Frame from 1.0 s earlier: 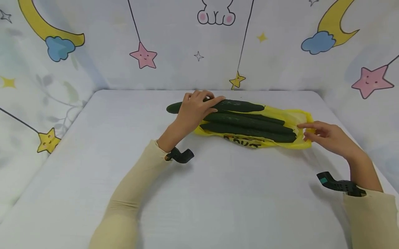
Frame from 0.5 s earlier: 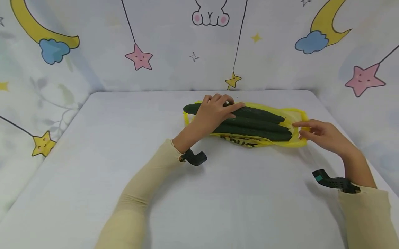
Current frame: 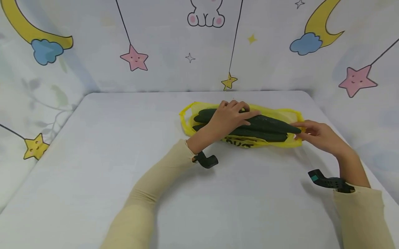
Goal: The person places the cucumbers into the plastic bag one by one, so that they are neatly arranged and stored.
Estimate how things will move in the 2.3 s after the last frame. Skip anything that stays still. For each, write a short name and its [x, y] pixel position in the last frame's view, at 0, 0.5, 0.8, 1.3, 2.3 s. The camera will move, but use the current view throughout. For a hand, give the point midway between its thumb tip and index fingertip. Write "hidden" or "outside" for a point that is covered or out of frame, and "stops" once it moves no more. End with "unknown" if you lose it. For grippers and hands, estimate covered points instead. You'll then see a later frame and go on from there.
dark green cucumber: [248, 121] [245, 119] [245, 117] stops
left hand: [257, 118] [255, 116] [255, 114] [255, 113] [249, 113]

